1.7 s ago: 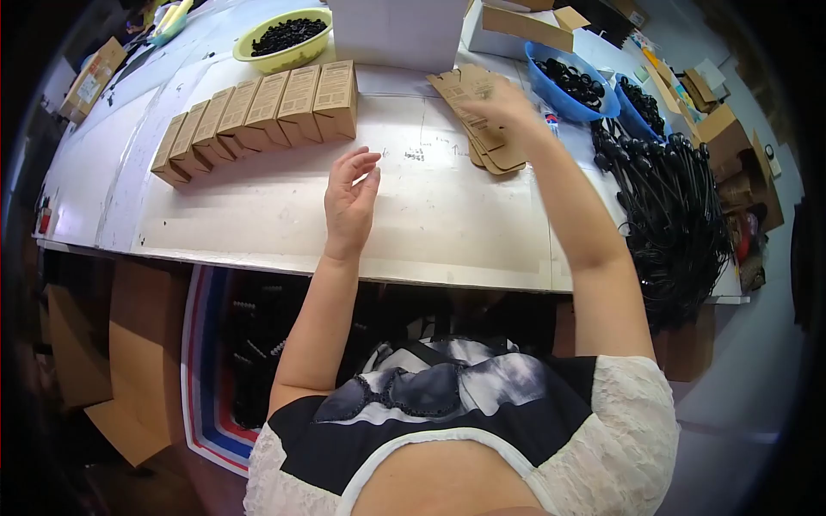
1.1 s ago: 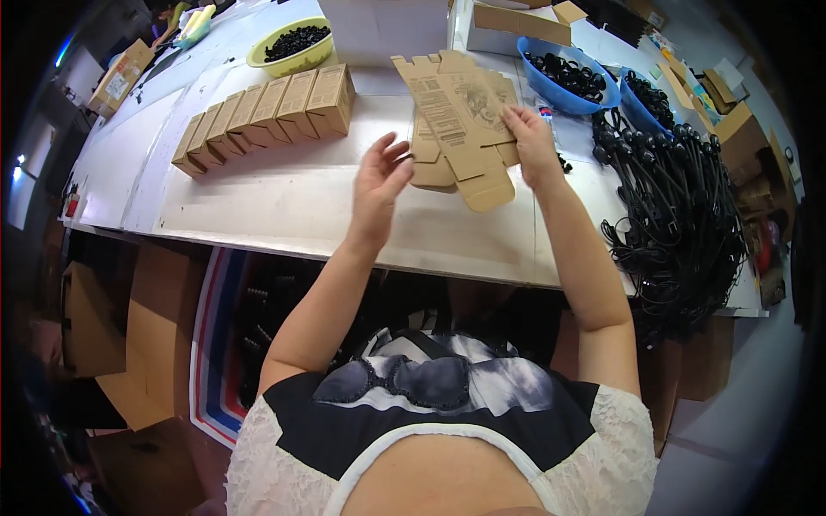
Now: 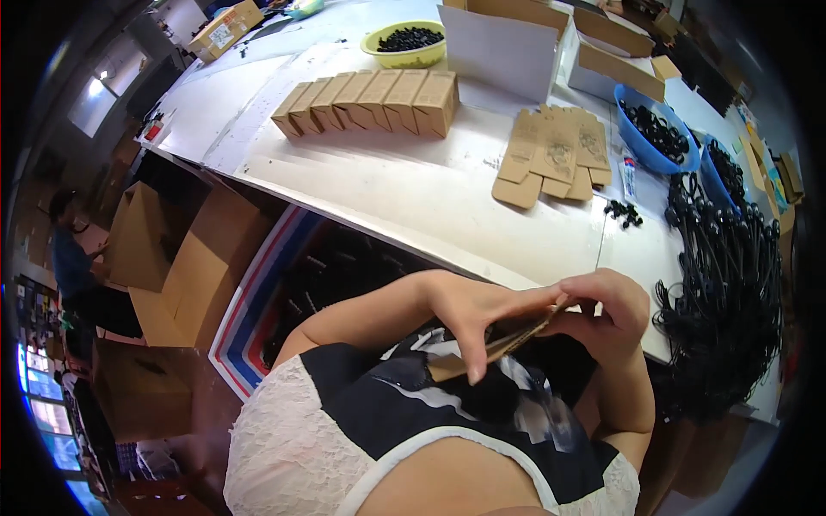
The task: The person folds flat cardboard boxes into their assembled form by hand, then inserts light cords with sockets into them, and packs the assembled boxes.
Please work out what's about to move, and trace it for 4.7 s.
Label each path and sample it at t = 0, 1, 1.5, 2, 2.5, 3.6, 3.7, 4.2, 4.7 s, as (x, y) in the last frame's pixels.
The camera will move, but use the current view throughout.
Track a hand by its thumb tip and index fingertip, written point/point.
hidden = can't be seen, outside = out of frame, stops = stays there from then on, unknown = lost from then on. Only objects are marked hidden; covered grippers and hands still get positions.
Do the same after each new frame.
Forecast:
brown cardboard spotlight box: (503, 342) (512, 283) (506, 278) (538, 266) (546, 266) (548, 317) (549, 318) (551, 305) (499, 317)
left hand: (464, 391)/(576, 298) (499, 305)/(562, 225) (459, 294)/(542, 195) (499, 286)/(523, 174) (511, 284)/(524, 240) (522, 321)/(543, 288) (520, 320)/(543, 292) (525, 311)/(544, 280) (520, 273)/(549, 226)
right hand: (544, 320)/(563, 288) (548, 304)/(565, 270) (537, 294)/(541, 251) (551, 282)/(558, 243) (574, 290)/(595, 252) (579, 280)/(583, 269) (577, 287)/(580, 277) (567, 320)/(563, 277) (578, 259)/(565, 261)

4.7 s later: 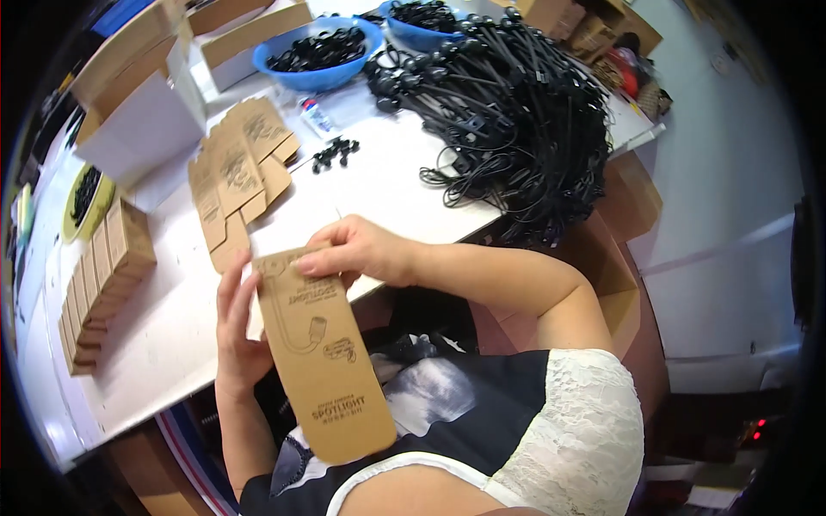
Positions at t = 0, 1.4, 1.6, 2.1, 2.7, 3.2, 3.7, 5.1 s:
brown cardboard spotlight box: (320, 348) (142, 269) stops
black gooseneck lamp with cord: hidden hidden hidden (329, 229) (353, 277) (308, 255) (284, 279) (246, 286)
left hand: (285, 317)/(254, 269) (227, 355)/(172, 324) (405, 338)/(340, 237) (235, 293)/(261, 252) (164, 314)/(181, 316) (280, 257)/(307, 252) (216, 256)/(233, 253) (229, 311)/(252, 266)

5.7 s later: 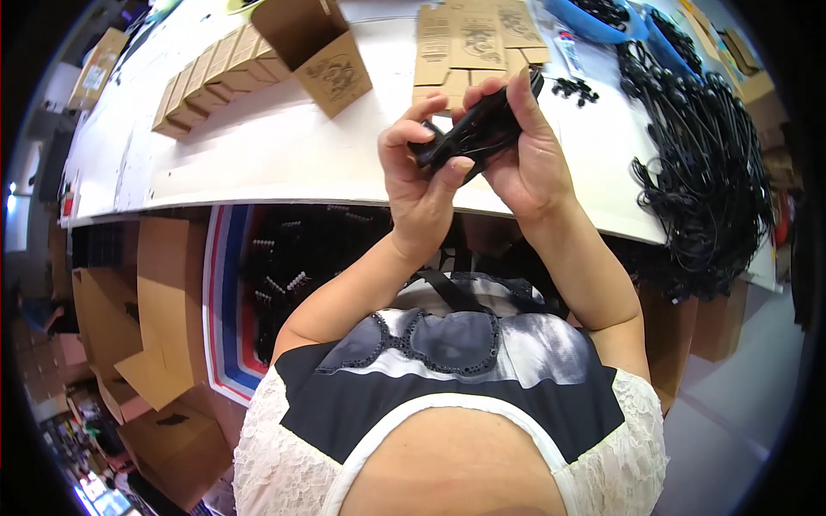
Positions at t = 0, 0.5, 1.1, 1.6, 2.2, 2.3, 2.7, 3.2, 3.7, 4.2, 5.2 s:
brown cardboard spotlight box: (323, 62) (371, 53) (459, 115) (437, 110) (446, 116) (452, 114) (458, 114) (461, 115) (458, 116) (459, 115) (456, 108)
black gooseneck lamp with cord: (480, 129) (473, 15) (459, 107) (442, 108) (454, 114) (456, 114) (463, 111) (452, 114) (447, 116) (447, 114) hidden
small black plastic clip: hidden hidden hidden (597, 100) (471, 86) hidden hidden hidden hidden hidden hidden
left hand: (466, 164)/(427, 123) (375, 77)/(321, 35) (441, 144)/(421, 72) (408, 157)/(393, 89) (428, 159)/(403, 89) (434, 156)/(409, 86) (442, 156)/(416, 85) (443, 155)/(420, 83) (440, 157)/(419, 82) (441, 160)/(421, 82) (454, 143)/(466, 106)
right hand: (526, 77)/(496, 83) outside (463, 92)/(459, 75) (604, 99)/(602, 90) (508, 77)/(500, 57) (493, 85)/(486, 67) (498, 85)/(482, 73) (477, 105)/(455, 86) (472, 106)/(449, 91) (473, 104)/(453, 93) (496, 128)/(490, 110)

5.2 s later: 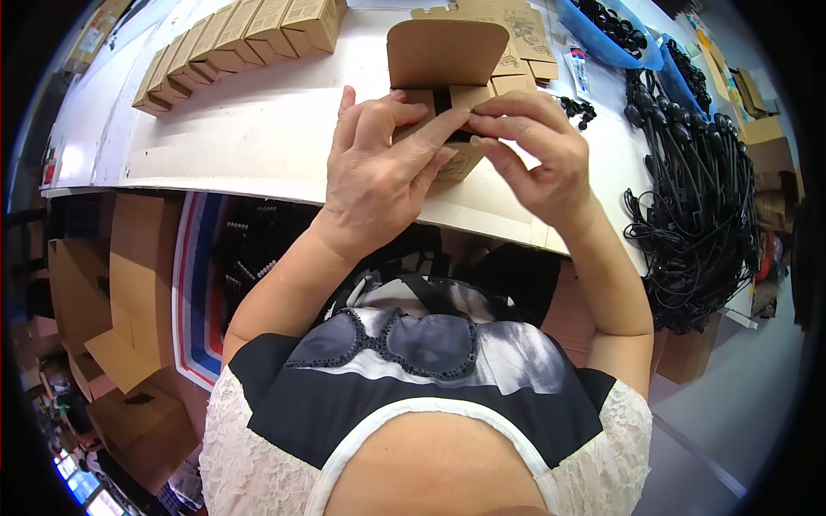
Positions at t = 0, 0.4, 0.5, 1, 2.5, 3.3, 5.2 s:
brown cardboard spotlight box: (447, 116) (441, 136) (438, 137) (440, 132) (447, 128) (406, 25) (691, 426)
row of assembled brown boxes: (232, 41) (232, 41) (232, 41) (232, 41) (232, 41) (232, 41) (729, 291)
left hand: (438, 149)/(457, 114) (419, 155)/(395, 108) (425, 147)/(416, 89) (438, 147)/(442, 93) (427, 156)/(423, 87) (260, 93)/(234, 60) (708, 122)/(717, 105)
right hand: (484, 140)/(482, 122) (496, 132)/(491, 121) (491, 140)/(480, 129) (490, 131)/(471, 119) (478, 111)/(473, 95) (426, 37)/outside (695, 441)/(699, 424)

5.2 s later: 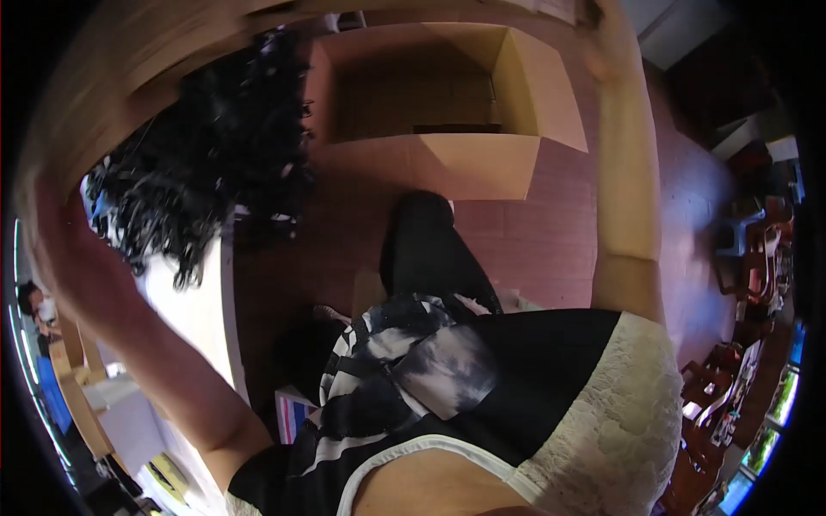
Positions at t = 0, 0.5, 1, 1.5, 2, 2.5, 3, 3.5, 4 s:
brown cardboard spotlight box: (583, 15) (512, 93) (457, 109) (433, 125) (443, 135) (437, 131) (470, 156) (463, 166) (462, 160)
row of assembled brown boxes: (245, 19) (408, 92) (380, 129) (368, 148) (370, 151) (384, 149) (431, 182) (427, 186) (408, 169)
left hand: (77, 180)/(60, 163) (299, 98)/(285, 98) (316, 146)/(307, 152) (319, 156)/(307, 163) (382, 148)/(362, 150) (376, 146)/(360, 153) (412, 174)/(400, 184) (409, 186)/(391, 183) (409, 207)/(409, 199)
right hand: outside (524, 103)/(526, 102) (464, 126)/(471, 128) (438, 139)/(457, 144) (437, 142)/(463, 146) (439, 146)/(460, 151) (473, 172)/(489, 180) (463, 180)/(483, 189) (360, 148)/(373, 136)

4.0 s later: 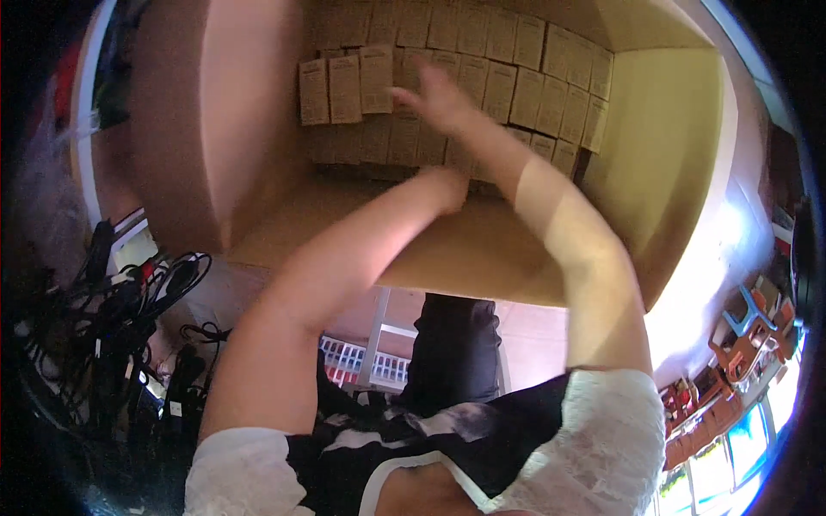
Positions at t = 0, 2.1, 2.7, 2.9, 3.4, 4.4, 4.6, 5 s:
left hand: (465, 203)/(467, 178) (523, 248)/(492, 262) (525, 252)/(489, 267) (523, 258)/(492, 273) (493, 269)/(479, 270) (505, 264)/(491, 263) (525, 251)/(511, 243) (243, 196)/(250, 187)
right hand: (405, 90)/(431, 64) (391, 186)/(386, 175) (344, 180)/(331, 161) (368, 186)/(364, 177) (364, 186)/(356, 173) (371, 189)/(373, 173) (373, 100)/(388, 78) (338, 84)/(374, 40)

